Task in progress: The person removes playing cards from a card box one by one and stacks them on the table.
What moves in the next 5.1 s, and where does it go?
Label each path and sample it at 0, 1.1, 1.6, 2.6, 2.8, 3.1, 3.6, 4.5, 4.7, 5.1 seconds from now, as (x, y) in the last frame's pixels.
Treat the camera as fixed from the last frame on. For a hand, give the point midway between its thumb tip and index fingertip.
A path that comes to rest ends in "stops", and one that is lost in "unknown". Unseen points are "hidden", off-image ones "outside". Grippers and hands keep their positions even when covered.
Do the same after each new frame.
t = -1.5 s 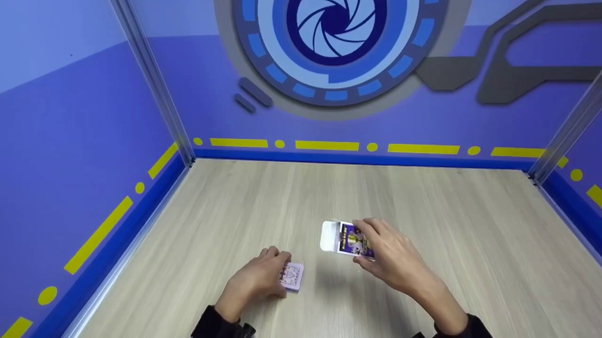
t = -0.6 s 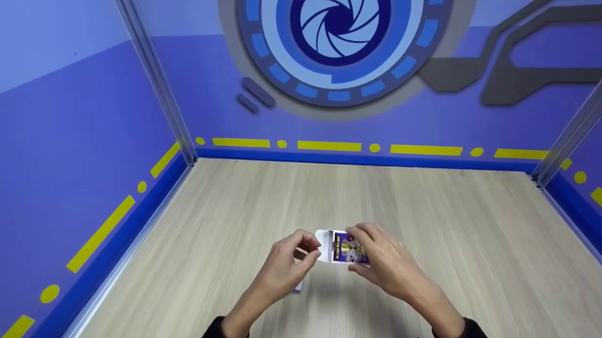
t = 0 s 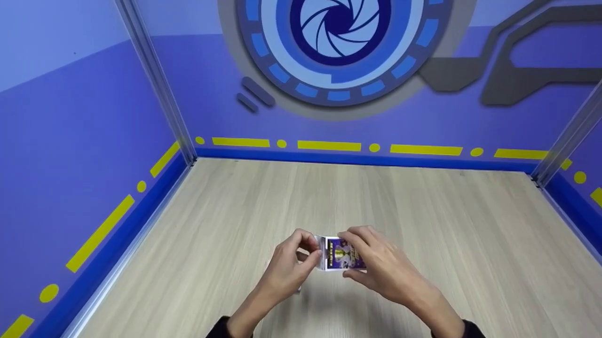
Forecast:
purple card box: (342, 253) (343, 253) (345, 251) (355, 238) stops
pink patterned playing card: (319, 253) (316, 253) (311, 250) (296, 239) (294, 244) (291, 255) (288, 269) (290, 275) stops
left hand: (323, 252) (317, 249) (325, 256) (295, 240) (293, 243) (288, 254) (285, 272) (285, 278) (289, 280) (292, 282)
right hand: (343, 258) (344, 258) (345, 256) (357, 245) (361, 240) stops

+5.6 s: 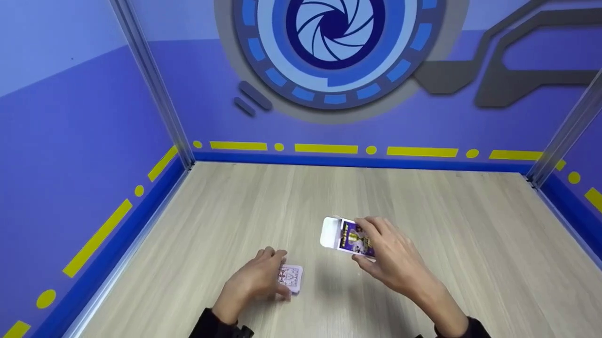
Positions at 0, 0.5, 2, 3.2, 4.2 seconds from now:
purple card box: (355, 237) (351, 240) (336, 258) (342, 252) (354, 237)
pink patterned playing card: hidden hidden (314, 257) (310, 252) (288, 243)
left hand: (292, 277) (302, 242) (318, 255) (322, 261) (291, 245)
right hand: (357, 244) (354, 248) (337, 262) (342, 257) (358, 243)

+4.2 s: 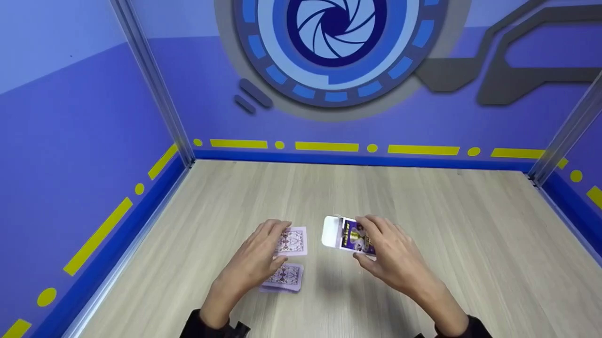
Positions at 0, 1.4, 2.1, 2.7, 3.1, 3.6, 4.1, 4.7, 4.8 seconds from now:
purple card box: (356, 236) (356, 237) (355, 237) (354, 238) (353, 240) (353, 241) (349, 245) (341, 252) (340, 254)
pink patterned playing card: (289, 241) (288, 271) (289, 276) (289, 276) (288, 277) (291, 282) stops
left hand: (292, 243) (288, 275) (288, 280) (287, 278) (289, 280) (295, 271) (315, 246) (322, 251) (322, 251)
right hand: (359, 241) (358, 243) (358, 243) (357, 244) (356, 246) (355, 246) (352, 251) (343, 257) (341, 258)

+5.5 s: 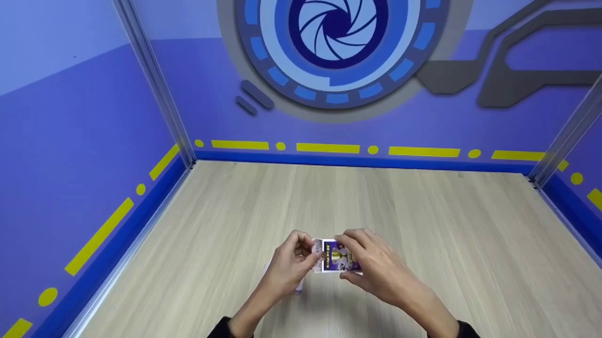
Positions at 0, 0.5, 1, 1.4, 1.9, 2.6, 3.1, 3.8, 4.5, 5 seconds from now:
purple card box: (340, 256) (344, 251) (347, 250) (353, 242) (357, 236) (358, 236) (358, 237) (356, 238) (356, 238) (350, 245)
pink patterned playing card: (316, 255) (315, 250) (311, 249) (299, 242) (287, 251) (288, 267) (292, 275) (291, 277) (297, 282) (297, 282)
left hand: (320, 253) (317, 252) (318, 259) (299, 249) (286, 251) (287, 270) (290, 277) (289, 281) (295, 264) (318, 248)
right hand: (341, 260) (344, 256) (348, 254) (355, 248) (361, 242) (361, 242) (360, 243) (359, 244) (358, 244) (353, 251)

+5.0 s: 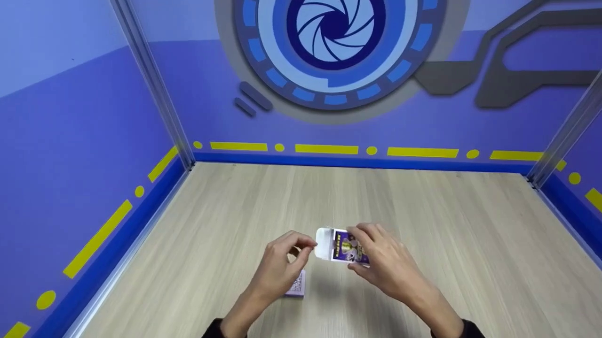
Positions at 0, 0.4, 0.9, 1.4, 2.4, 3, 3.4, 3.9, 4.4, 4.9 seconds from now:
purple card box: (349, 246) (343, 252) (337, 259) (337, 259) (343, 251) (341, 254) (350, 243) stops
pink patterned playing card: hidden hidden (317, 258) (315, 259) (310, 250) (310, 253) (296, 244) (286, 249) (290, 272) (290, 280)
left hand: (317, 249) (319, 253) (322, 256) (319, 256) (306, 245) (316, 256) (297, 247) (288, 252) (291, 275) (288, 284)
right hand: (351, 252) (344, 257) (338, 262) (337, 263) (344, 256) (342, 259) (351, 250) stops

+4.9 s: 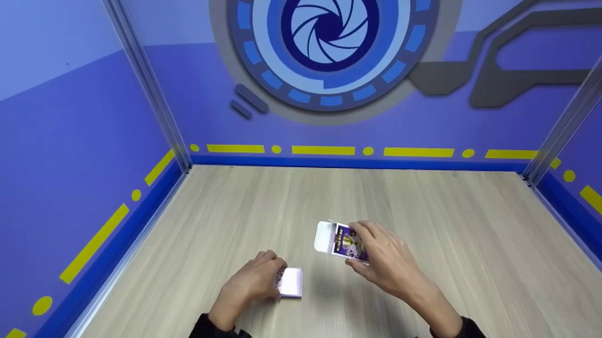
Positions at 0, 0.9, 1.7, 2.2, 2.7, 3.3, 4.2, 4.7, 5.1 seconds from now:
purple card box: (348, 241) (348, 242) (347, 244) (343, 252) (336, 257) (335, 259) (342, 250) stops
pink patterned playing card: hidden hidden hidden hidden (315, 257) (311, 259) (308, 250) (306, 250) (303, 251)
left hand: (286, 286) (297, 285) (299, 277) (317, 255) (317, 255) (316, 255) (310, 252) stops
right hand: (351, 248) (350, 249) (349, 250) (346, 256) (337, 262) (336, 263) (343, 255) stops

